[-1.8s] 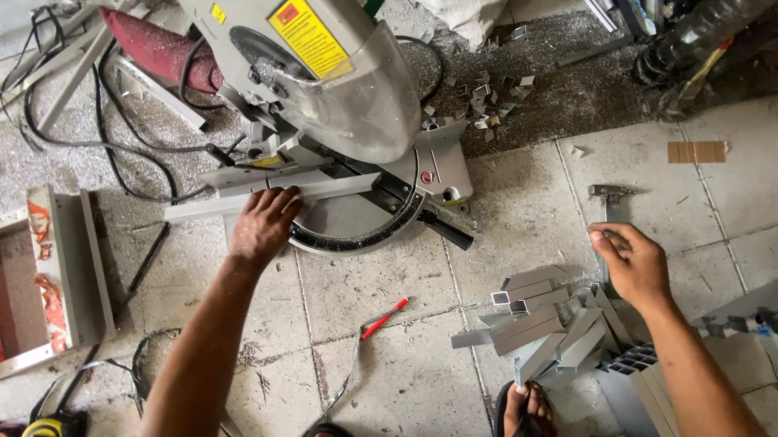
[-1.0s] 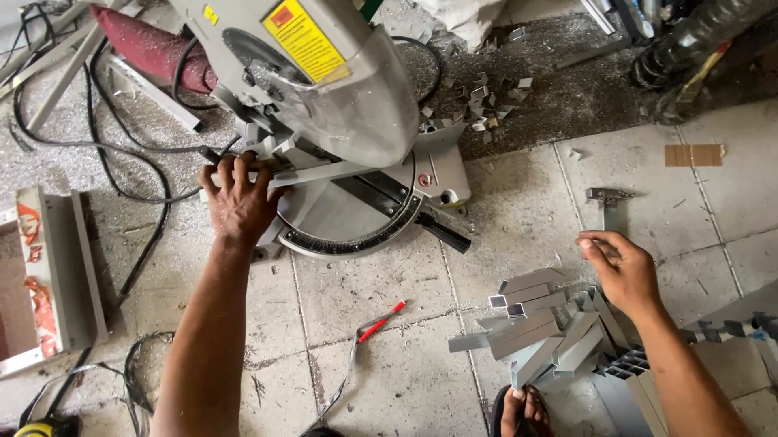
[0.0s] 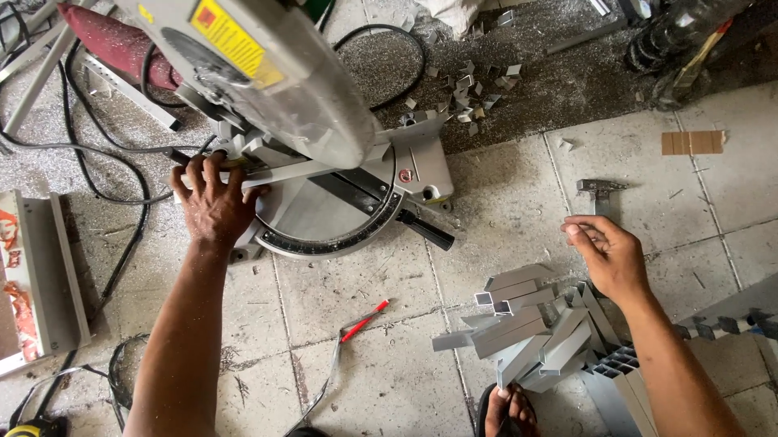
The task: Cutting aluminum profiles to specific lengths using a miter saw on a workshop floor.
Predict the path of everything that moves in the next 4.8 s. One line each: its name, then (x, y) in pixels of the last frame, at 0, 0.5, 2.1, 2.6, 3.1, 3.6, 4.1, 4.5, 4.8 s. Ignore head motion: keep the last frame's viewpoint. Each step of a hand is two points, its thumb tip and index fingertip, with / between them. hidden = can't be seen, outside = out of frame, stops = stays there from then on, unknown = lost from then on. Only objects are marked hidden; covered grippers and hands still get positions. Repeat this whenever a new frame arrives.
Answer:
miter saw with green handle: (267, 85) (267, 85) (267, 85) (279, 96) (291, 107) (302, 118) (302, 130) stops
right hand: (572, 232)/(568, 225) (570, 211)/(561, 206) unknown

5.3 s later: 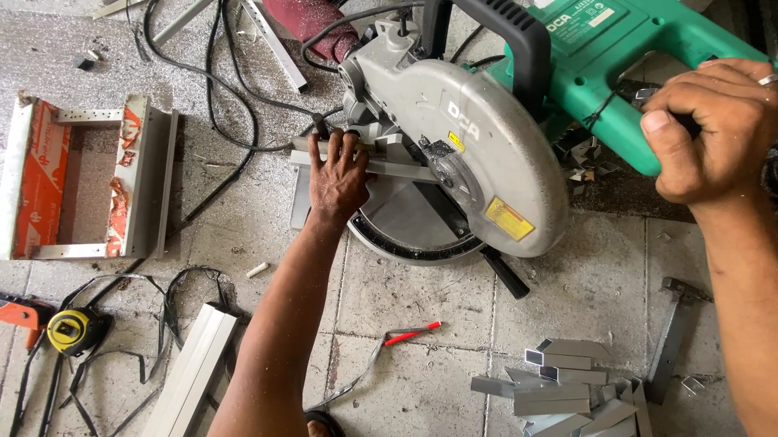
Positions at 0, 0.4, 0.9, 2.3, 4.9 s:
left hand: (358, 182)/(368, 152) (358, 186)/(366, 149) (359, 177)/(365, 148) (359, 175)/(366, 150) (375, 179)/(369, 158)
right hand: (652, 112)/(649, 125) (651, 119)/(648, 131) (651, 124)/(648, 134) (644, 142)/(641, 149) unknown

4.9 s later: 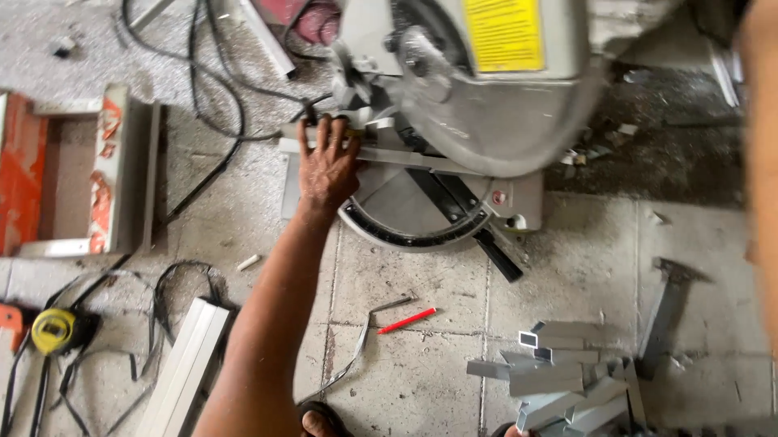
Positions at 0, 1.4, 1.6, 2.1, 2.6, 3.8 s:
long aluminum profile: (359, 154) (354, 157) (363, 169) (366, 165) (395, 185) (413, 158)
left hand: (361, 168)/(354, 146) (355, 184)/(356, 151) (345, 197)/(360, 168) (321, 183)/(332, 159) (361, 195)/(370, 197) (381, 164)/(355, 139)

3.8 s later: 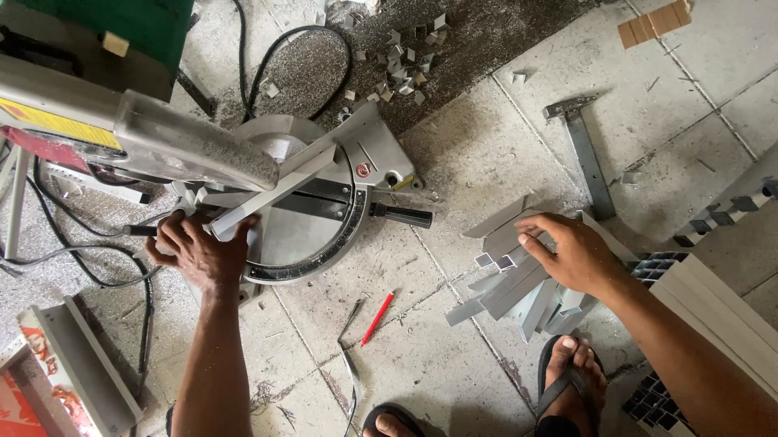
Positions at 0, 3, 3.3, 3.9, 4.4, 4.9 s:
miter saw with green handle: (134, 134) (201, 149) (229, 175) (244, 176) (252, 174) (260, 173)
long aluminum profile: (270, 194) (250, 215) stops
left hand: (249, 219)/(203, 221) (250, 230)/(226, 214) (256, 232)/(231, 208) (249, 235)/(229, 209) stops
right hand: (524, 243)/(520, 230) outside (249, 57)/(296, 37) (278, 76)/(308, 49) (287, 83)/(320, 59) (299, 85)/(327, 64)

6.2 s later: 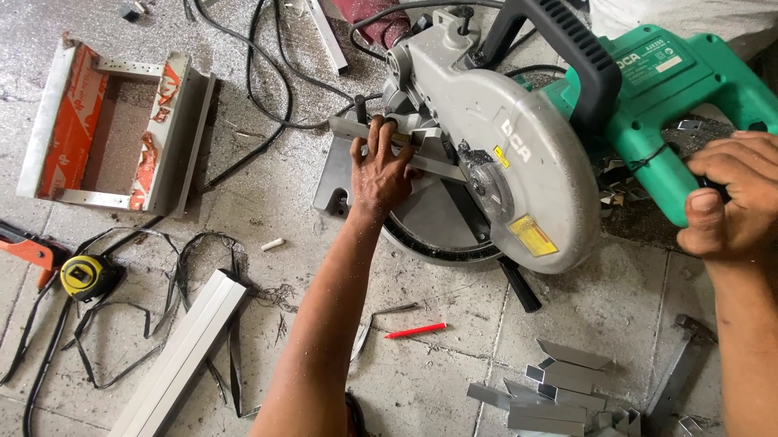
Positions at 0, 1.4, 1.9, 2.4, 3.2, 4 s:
miter saw with green handle: (512, 170) (518, 157) (529, 134) (543, 107) stops
short mitered aluminum piece: hidden hidden hidden (536, 271) (561, 258) (599, 361)
left hand: (400, 177)/(418, 150) (400, 176)/(415, 149) (412, 177)/(404, 162) (416, 176)/(412, 153) (421, 176)/(411, 159) (410, 198)/(410, 163)
right hand: (692, 190)/(684, 180) (724, 160)/(720, 134) unknown

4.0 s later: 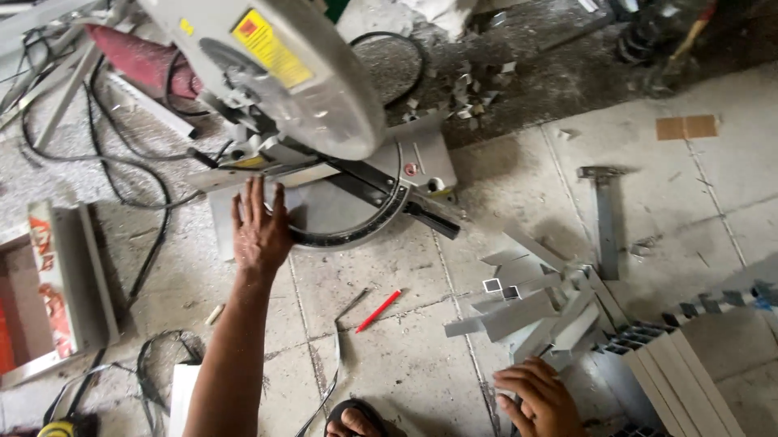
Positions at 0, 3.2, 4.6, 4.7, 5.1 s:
left hand: (296, 211)/(278, 183) (286, 186)/(269, 179) stops

